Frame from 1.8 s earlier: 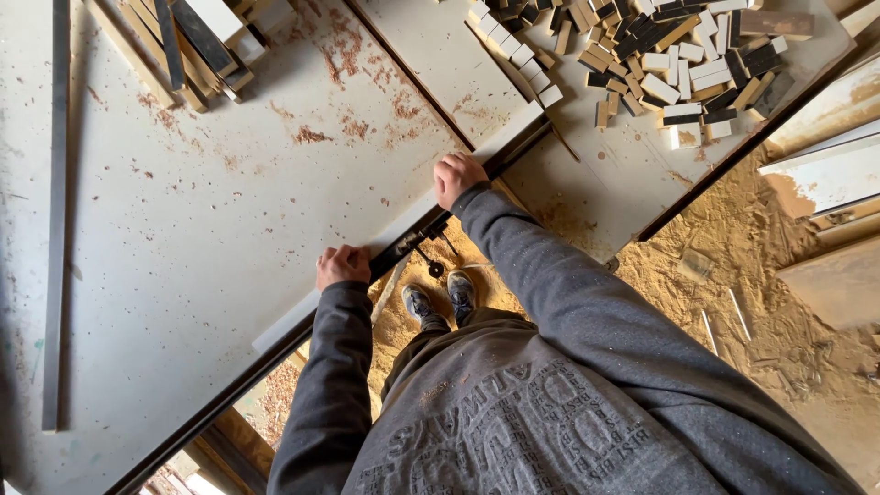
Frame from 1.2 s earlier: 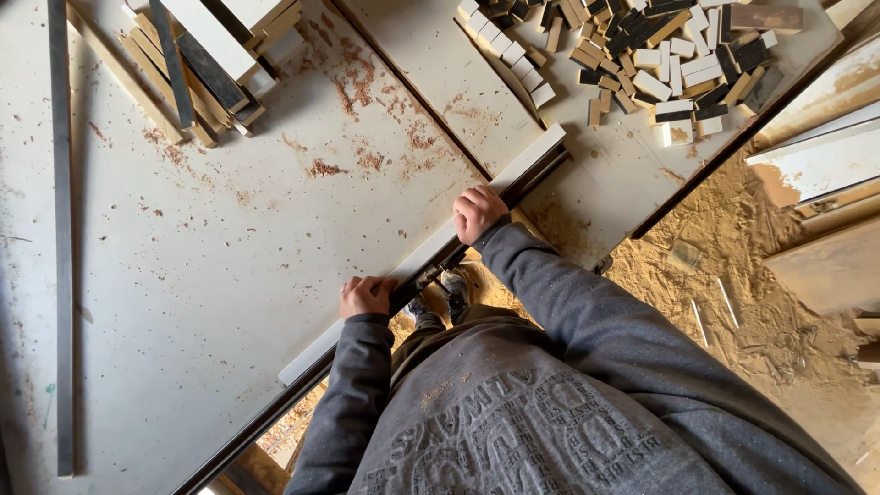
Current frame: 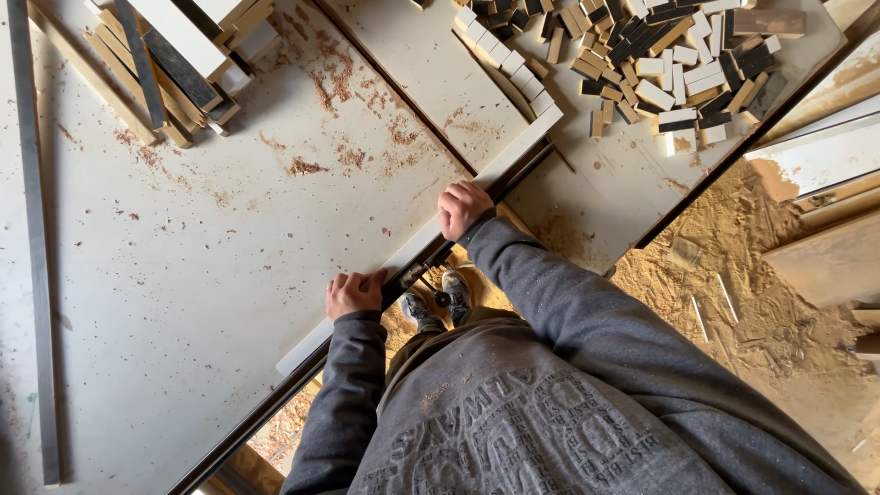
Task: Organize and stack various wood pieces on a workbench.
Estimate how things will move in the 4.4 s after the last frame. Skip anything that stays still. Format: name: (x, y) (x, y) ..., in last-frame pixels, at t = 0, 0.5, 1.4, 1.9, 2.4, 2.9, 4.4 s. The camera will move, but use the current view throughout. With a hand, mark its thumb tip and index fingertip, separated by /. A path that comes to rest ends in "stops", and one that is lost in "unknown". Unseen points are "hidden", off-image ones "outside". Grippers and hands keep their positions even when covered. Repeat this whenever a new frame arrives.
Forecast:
left hand: (384, 273)/(367, 285) (383, 263)/(366, 275) (379, 288)/(364, 293) (394, 278)/(379, 284) (382, 281)/(367, 286) (383, 280)/(369, 287) (375, 298)/(358, 300)

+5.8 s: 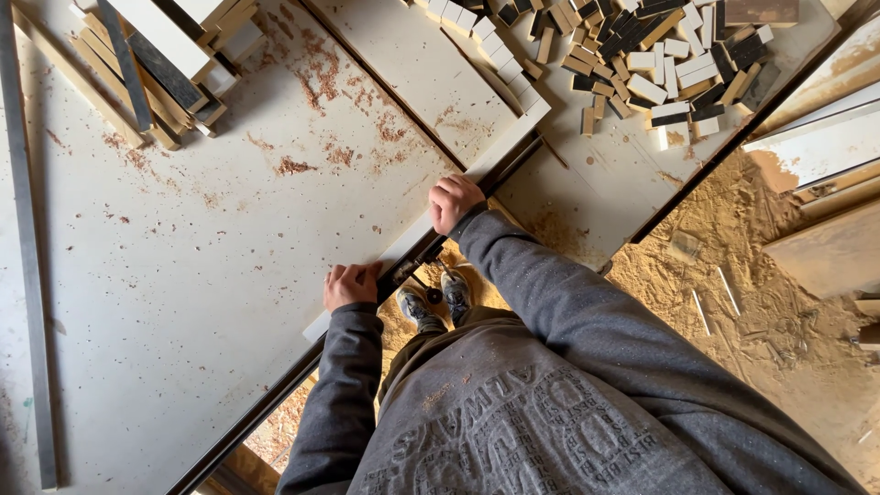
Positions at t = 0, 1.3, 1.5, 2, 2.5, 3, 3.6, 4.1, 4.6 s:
long white laminated wood strip: (425, 221) (422, 234) (425, 240) (437, 224) (436, 223) (437, 222) (424, 217) (432, 234) (442, 223)
white sliding saw table with black fence: (221, 242) (232, 251) (230, 255) (228, 252) (227, 253) (230, 251) (230, 244) (235, 258) (228, 261)
left hand: (379, 265)/(365, 272) (377, 280)/(364, 279) (380, 287)/(362, 291) (395, 272)/(377, 278) (393, 271)/(376, 276) (396, 269)/(377, 273) (385, 262)/(368, 271) (378, 292)/(360, 299) (388, 286)/(370, 292)
right hand: (439, 197)/(441, 204) (441, 197)/(445, 206) (447, 204)/(450, 215) (448, 209)/(450, 216) (445, 207)/(448, 214) (447, 205)/(449, 211) (436, 187)/(439, 198) (448, 210)/(451, 216) (449, 219)/(451, 222)

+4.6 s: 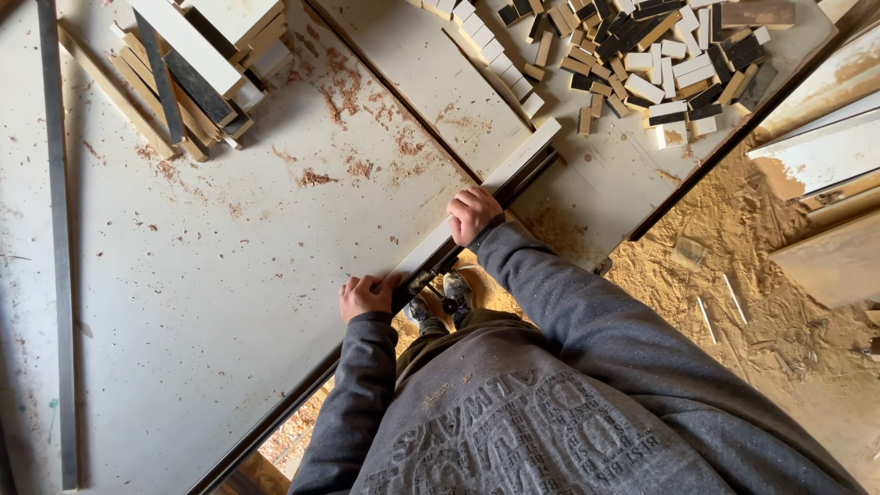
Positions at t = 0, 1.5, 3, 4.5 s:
left hand: (398, 279)/(380, 285) (394, 255)/(376, 263) (405, 271)/(386, 278) (398, 255)/(380, 265)
right hand: (458, 211)/(460, 213) (449, 188)/(450, 193) (456, 210)/(457, 217) (446, 183)/(449, 191)

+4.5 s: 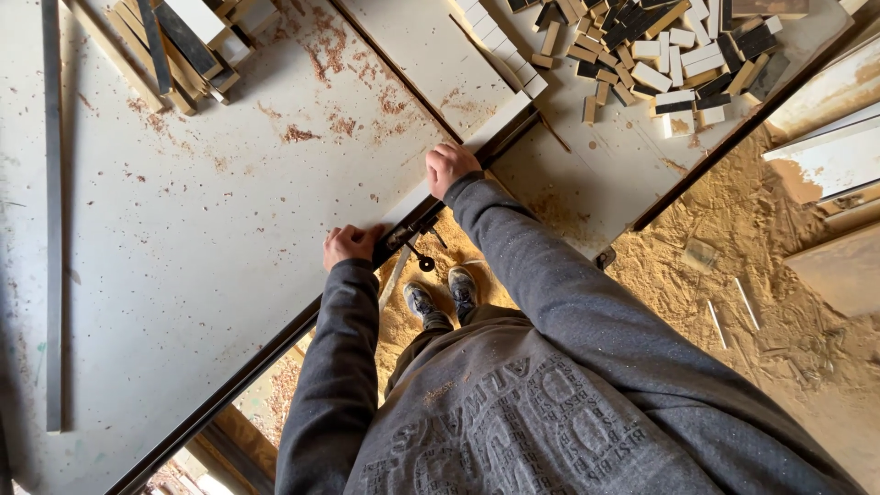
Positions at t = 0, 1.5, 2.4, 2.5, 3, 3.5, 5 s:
long white laminated wood strip: (430, 183) (447, 189) (448, 184) (440, 185) (436, 186) (446, 194) (452, 186)
white sliding saw table with black fence: (231, 203) (222, 216) (226, 211) (225, 211) (229, 214) (219, 220) (219, 220)
left hand: (383, 231)/(364, 241) (387, 246)/(380, 241) (387, 238)/(379, 235) (384, 236)/(377, 234) (380, 233)/(372, 230) (380, 251)/(380, 244) (412, 258)/(394, 233)
right hand: (436, 161)/(438, 170) (444, 188)/(446, 192) (444, 178)/(444, 185) (441, 175)/(441, 183) (431, 172)/(434, 179) (445, 193)/(445, 198) (441, 186)/(443, 193)

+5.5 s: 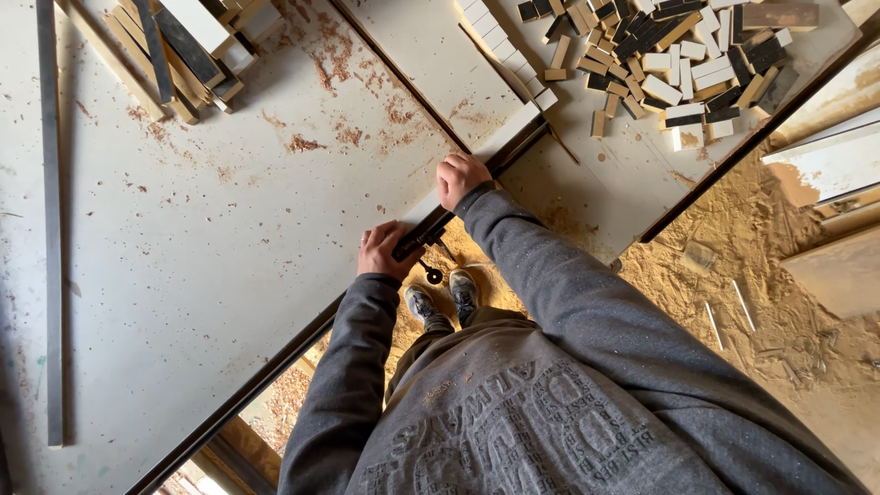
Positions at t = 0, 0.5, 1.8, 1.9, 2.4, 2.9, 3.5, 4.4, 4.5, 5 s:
long white laminated wood strip: (455, 180) (467, 194) (477, 188) (476, 187) (472, 182) (455, 173) (466, 190) (483, 185) stops
left hand: (420, 252)/(403, 227) (427, 269)/(413, 242) (423, 269)/(419, 240) (422, 268)/(418, 239) (419, 262)/(414, 233) (411, 245)/(406, 218) (423, 265)/(417, 234) (428, 260)/(431, 230) stops
right hand: (445, 171)/(448, 179) (457, 194)/(459, 198) (453, 195)/(456, 201) (453, 194)/(455, 201) (449, 188)/(452, 195) (436, 168)/(439, 177) (448, 188)/(452, 194) (457, 195)/(458, 200) stops

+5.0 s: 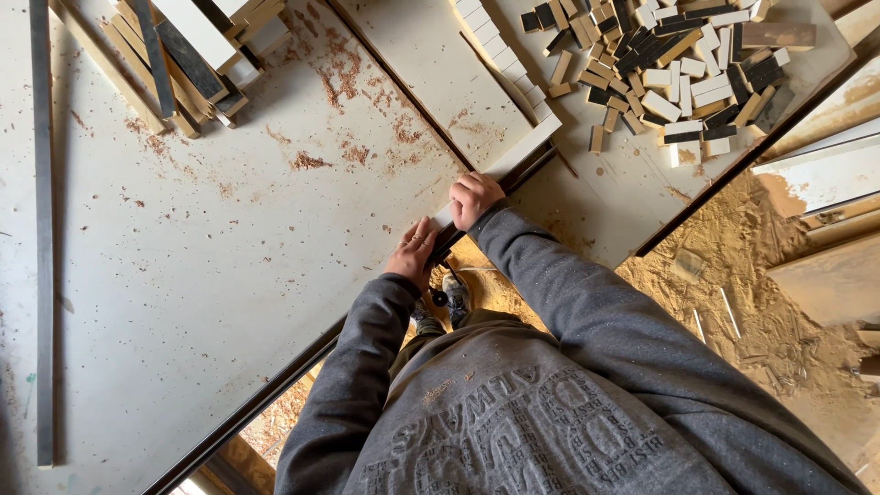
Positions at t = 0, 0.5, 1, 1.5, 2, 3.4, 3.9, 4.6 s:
right hand: (459, 194)/(462, 200) (457, 193)/(460, 199) (446, 181)/(449, 189) (447, 188)/(452, 195) (460, 201)/(459, 204) (454, 194)/(457, 197) (452, 186)/(456, 192) (454, 184)/(456, 193)

